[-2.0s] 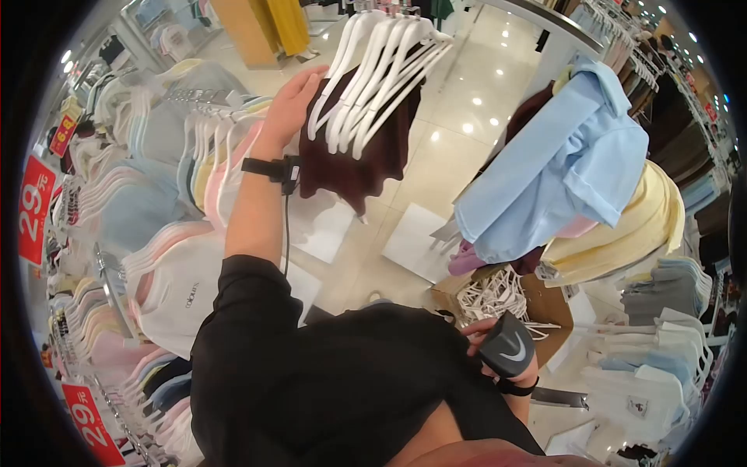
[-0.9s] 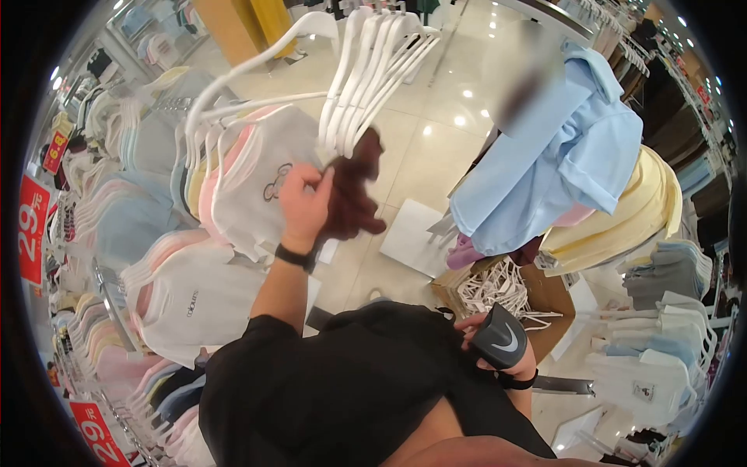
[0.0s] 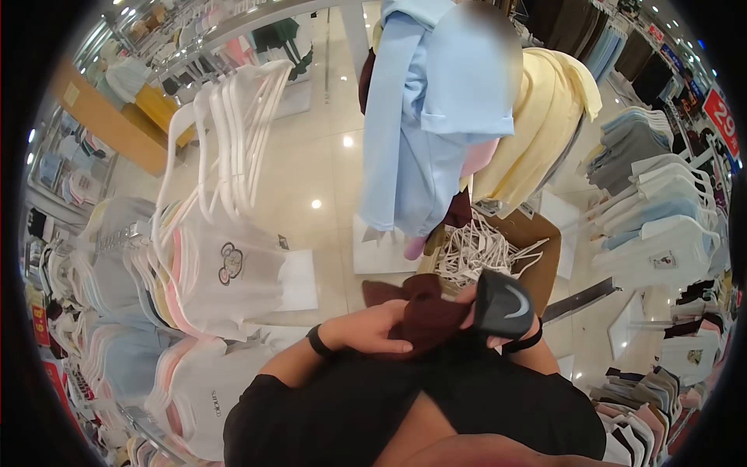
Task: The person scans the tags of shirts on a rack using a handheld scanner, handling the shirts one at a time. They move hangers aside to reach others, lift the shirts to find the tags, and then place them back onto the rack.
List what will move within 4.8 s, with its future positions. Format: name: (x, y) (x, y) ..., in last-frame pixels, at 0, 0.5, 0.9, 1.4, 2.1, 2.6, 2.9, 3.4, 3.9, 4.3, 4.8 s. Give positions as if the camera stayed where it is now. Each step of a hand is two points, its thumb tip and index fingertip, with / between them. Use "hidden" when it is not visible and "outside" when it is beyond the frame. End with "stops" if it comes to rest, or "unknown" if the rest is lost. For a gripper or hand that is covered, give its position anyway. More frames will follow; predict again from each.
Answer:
black handheld barcode scanner: (503, 306) (561, 304) (587, 318) (553, 304) (391, 303) (305, 325) (260, 341) (236, 331) (289, 235) (283, 230) (294, 225)
maroon shirt: (423, 313) (474, 138) (400, 124) (424, 127) stops
bunch of white hangers: (233, 134) (233, 134) (233, 134) (233, 134) (233, 134) (233, 134) (233, 134) (233, 134) (233, 134) (242, 141) (268, 126)
left hand: (413, 350)/(436, 311) (533, 98)/(514, 46) outside (431, 215)/(432, 196) (330, 348)/(328, 353) (264, 367)/(271, 369) (269, 384)/(266, 378) (250, 370)/(242, 360) (187, 204)/(178, 182) (220, 148)/(236, 136) (266, 133)/(279, 109)
right hand: (486, 352)/(463, 303) (547, 349)/(525, 319) (573, 357)/(552, 325) (547, 339)/(524, 316) (400, 338)/(391, 319) (314, 358)/(311, 336) (271, 371)/(269, 349) (245, 360)/(238, 336) (277, 275)/(266, 210) (275, 256)/(265, 191) (281, 240)/(275, 210)

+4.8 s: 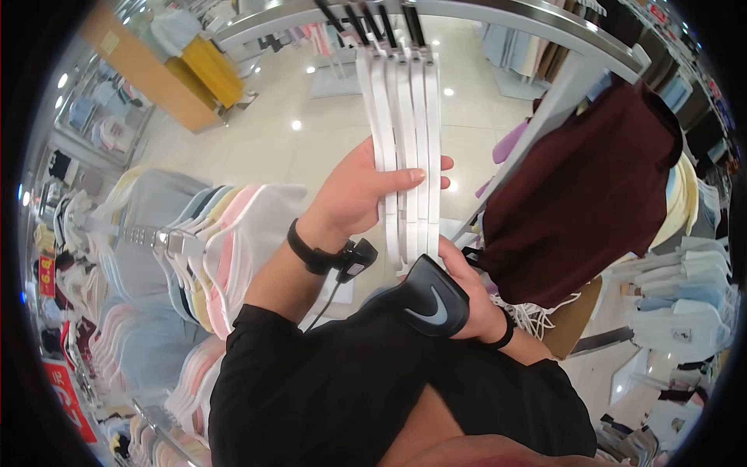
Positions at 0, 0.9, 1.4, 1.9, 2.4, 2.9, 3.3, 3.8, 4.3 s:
black handheld barcode scanner: (432, 299) (459, 337) (437, 366) (443, 388) (504, 365) (515, 370) (525, 373) stops
bunch of white hangers: (405, 152) (469, 178) (473, 197) (462, 205) (457, 221) stops
left hand: (420, 174)/(430, 136) (474, 193)/(496, 174) (468, 213)/(502, 208) (455, 207)/(494, 215) (434, 271)/(422, 243) (480, 285)/(461, 260) (466, 297)/(480, 283) (484, 326)/(488, 312) (491, 333)/(492, 320)
right hand: (411, 312)/(406, 272) (443, 317)/(468, 260) (421, 363)/(470, 308) (428, 397)/(445, 356) (487, 386)/(498, 363) (503, 393)/(509, 371) (514, 395)/(518, 375) (519, 398)/(525, 377) (516, 401)/(520, 385)

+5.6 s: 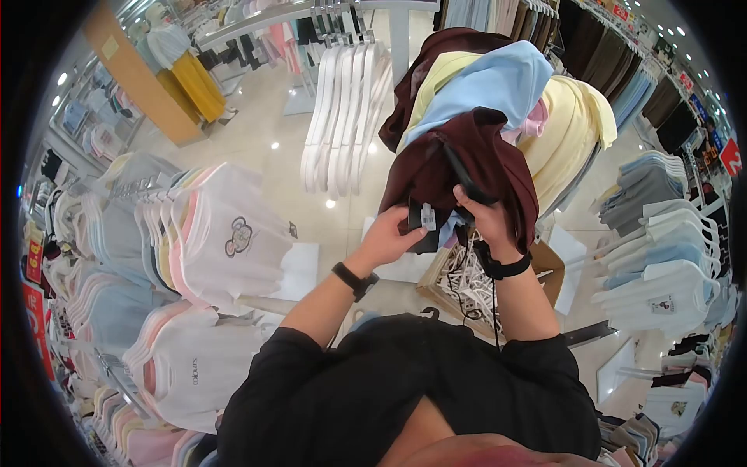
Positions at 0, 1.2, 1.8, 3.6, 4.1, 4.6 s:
black handheld barcode scanner: (469, 181) (483, 177) (504, 186) hidden (585, 275) (574, 270)
maroon shirt: (458, 169) (471, 174) (480, 184) hidden (460, 121) (466, 122)
bundle of light blue, yellow and dark shirts: (473, 88) (478, 84) (498, 92) hidden (405, 188) (415, 192)
left hand: (425, 230)/(422, 218) (440, 159)/(405, 96) (467, 171)/(439, 92) unknown
right hand: (454, 187)/(459, 183) (466, 186)/(462, 174) (488, 199)/(481, 169) unknown

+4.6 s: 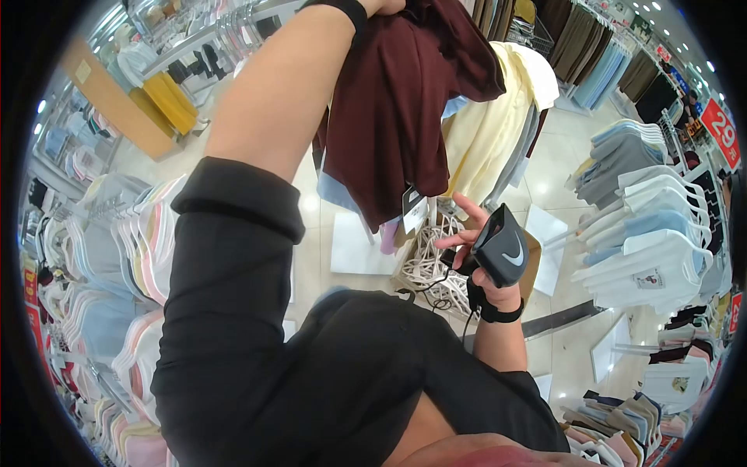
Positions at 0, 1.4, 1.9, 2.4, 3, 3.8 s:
black handheld barcode scanner: (501, 246) (474, 242) (459, 268) (446, 295) (444, 304) (458, 312)
maroon shirt: (397, 105) (381, 123) (376, 133) stops
bundle of light blue, yellow and dark shirts: (336, 181) (321, 173) stops
left hand: outside (417, 5)/outside (399, 237)/(390, 228) (384, 244)/(383, 242) (365, 233)/(388, 229) (395, 235)/(397, 237)
right hand: (478, 281)/(469, 207) (448, 269)/(449, 242) (438, 291)/(444, 275) (424, 320)/(432, 302) (420, 330)/(430, 311) (431, 333)/(445, 314)

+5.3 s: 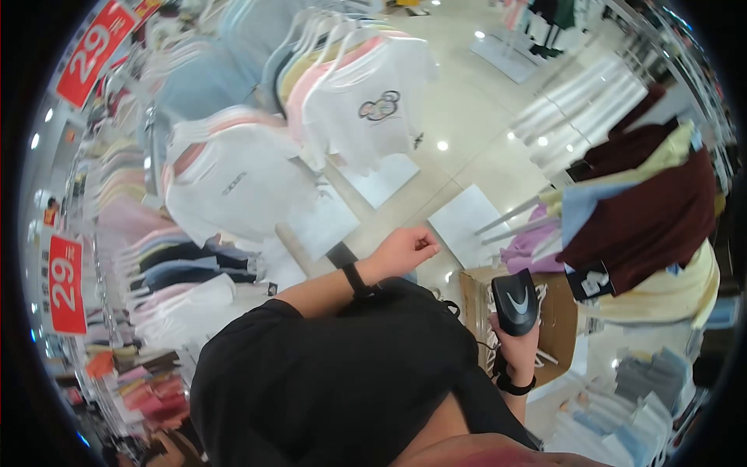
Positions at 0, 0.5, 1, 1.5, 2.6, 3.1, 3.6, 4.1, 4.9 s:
black handheld barcode scanner: (515, 302) (453, 221) (376, 157) (365, 107) (348, 130) (341, 136) (333, 136) (336, 140) (343, 140)
white T-shirt with mouse print: (373, 107) (373, 107) (387, 104) (385, 169) (380, 143) (379, 142) (376, 142) (373, 143) (369, 152)
white plastic hanger: (348, 53) (348, 53) (351, 49) (367, 60) (353, 65) (352, 68) (355, 65) (348, 64) (344, 70)
left hand: (436, 249)/(432, 250) (337, 155)/(332, 138) (317, 94)/(313, 86) (346, 116)/(351, 88) (333, 141)/(333, 122) (330, 147)/(329, 129) (333, 150)/(330, 132) (329, 146)/(329, 119) (321, 138)/(323, 127)
right hand: (488, 319)/(506, 305) (436, 253)/(444, 242) (361, 180)/(371, 164) (346, 131)/(356, 107) (343, 153)/(342, 122) (337, 157)/(335, 127) (332, 155)/(331, 126) (332, 159)/(332, 130) (338, 161)/(339, 130)

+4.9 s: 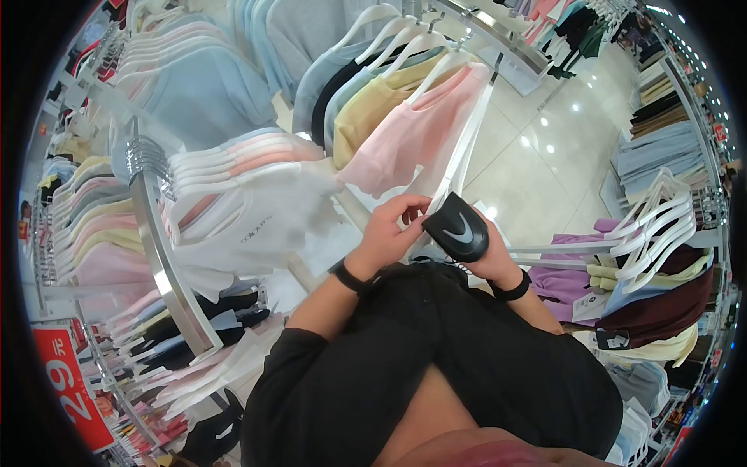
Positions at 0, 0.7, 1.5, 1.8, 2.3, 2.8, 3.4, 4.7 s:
black handheld barcode scanner: (456, 228) (533, 171) (524, 205) (528, 215) (522, 224) (519, 222) (543, 249) (564, 293)
white T-shirt with mouse print: (426, 198) (460, 187) (464, 219) (459, 222) (465, 234) (458, 221) (488, 230) (489, 81)
white plastic hanger: (469, 134) (436, 137) (459, 123) (472, 108) (432, 72) (406, 61) (437, 63) hidden
group of pink, yellow and blue shirts on hangers: (379, 117) (379, 117) (379, 117) (379, 117) (380, 88) (374, 83) (416, 91) (416, 91)
left hand: (426, 219)/(429, 203) (381, 199)/(387, 191) (422, 183)/(410, 167) (440, 153)/(434, 142) (399, 116)/(395, 104) (379, 103)/(372, 96) (478, 258)/(495, 230) (547, 32)/(523, 18)
right hand: (450, 253)/(449, 210) (507, 183)/(516, 167) (501, 217)/(506, 203) (504, 231)/(509, 217) (497, 236)/(503, 226) (493, 241)/(502, 218) (514, 275)/(526, 228) (543, 310)/(549, 285)

